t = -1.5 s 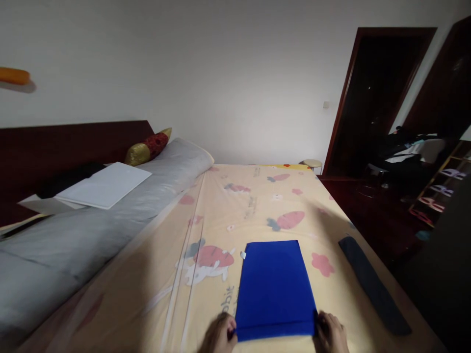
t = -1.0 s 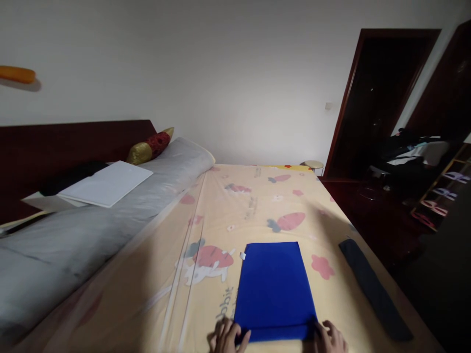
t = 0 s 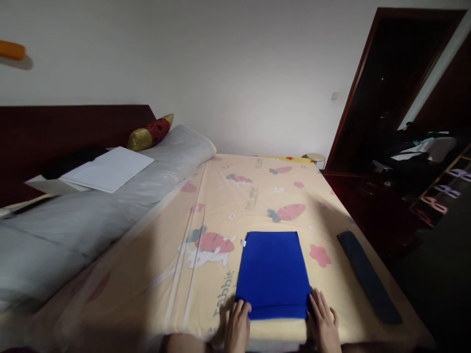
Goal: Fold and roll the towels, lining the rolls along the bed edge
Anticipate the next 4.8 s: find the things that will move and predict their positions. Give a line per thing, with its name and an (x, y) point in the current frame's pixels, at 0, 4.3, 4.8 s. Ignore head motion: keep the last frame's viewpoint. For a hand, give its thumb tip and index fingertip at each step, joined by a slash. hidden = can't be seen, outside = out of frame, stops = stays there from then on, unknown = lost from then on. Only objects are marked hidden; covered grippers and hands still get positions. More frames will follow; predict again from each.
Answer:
left hand: (240, 317)/(249, 311) (245, 302)/(250, 287) (237, 301)/(244, 282)
right hand: (308, 313)/(308, 295) (296, 300)/(293, 289) (293, 297)/(292, 280)

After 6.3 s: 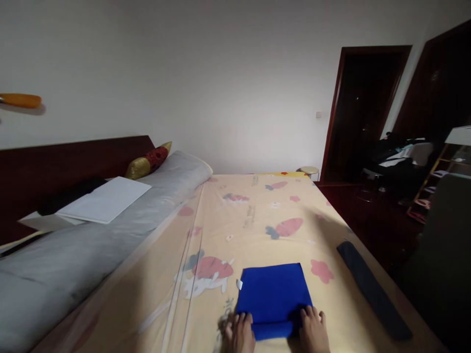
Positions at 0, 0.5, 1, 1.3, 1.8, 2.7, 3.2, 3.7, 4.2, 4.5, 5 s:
left hand: (244, 333)/(251, 317) (249, 334)/(253, 313) (261, 327)/(261, 306) (242, 333)/(247, 318) (240, 336)/(250, 320) (269, 323)/(274, 307) unknown
right hand: (305, 328)/(297, 313) (299, 326)/(298, 307) (290, 322)/(289, 304) (309, 325)/(305, 308) (310, 324)/(305, 320) (279, 318)/(275, 303) (280, 316)/(272, 303) (284, 309)/(276, 295) (296, 293)/(299, 280) (309, 326)/(302, 312) (304, 313)/(301, 311)

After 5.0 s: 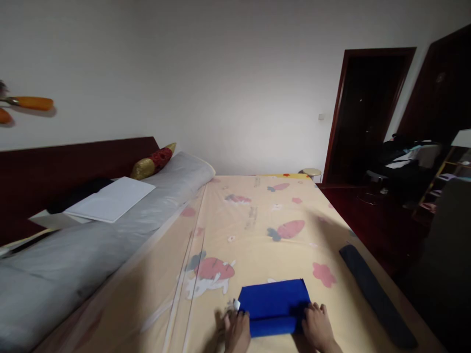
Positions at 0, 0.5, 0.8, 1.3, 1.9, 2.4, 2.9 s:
left hand: (239, 326)/(247, 313) (249, 312)/(248, 296) (271, 308)/(272, 292) (252, 302)/(251, 286) (243, 328)/(248, 308) (265, 328)/(269, 300) (244, 325)/(251, 306)
right hand: (306, 317)/(302, 315) (295, 302)/(296, 290) (276, 306)/(273, 293) (292, 295)/(295, 283) (297, 318)/(295, 303) (280, 323)/(276, 298) (305, 314)/(299, 304)

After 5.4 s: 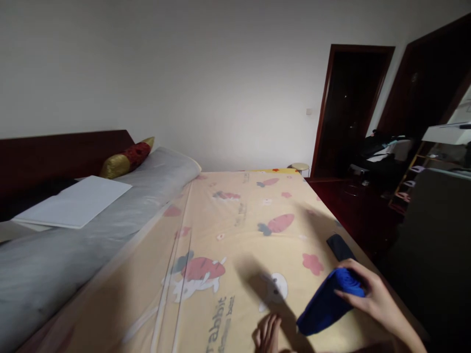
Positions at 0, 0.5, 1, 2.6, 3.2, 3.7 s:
blue towel with white tag: (330, 301) (341, 232) (349, 277) (339, 270) stops
right hand: (336, 290)/(335, 274) (348, 226)/(352, 218) (364, 314)/(366, 310) unknown

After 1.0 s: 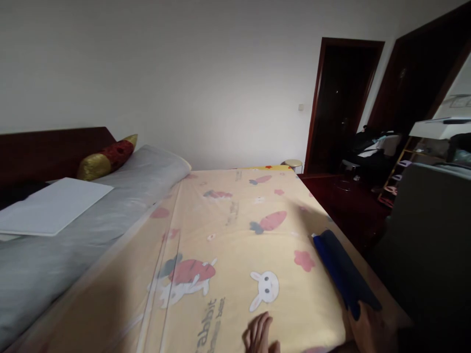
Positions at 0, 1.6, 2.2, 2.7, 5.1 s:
blue towel with white tag: (338, 273) (324, 271) stops

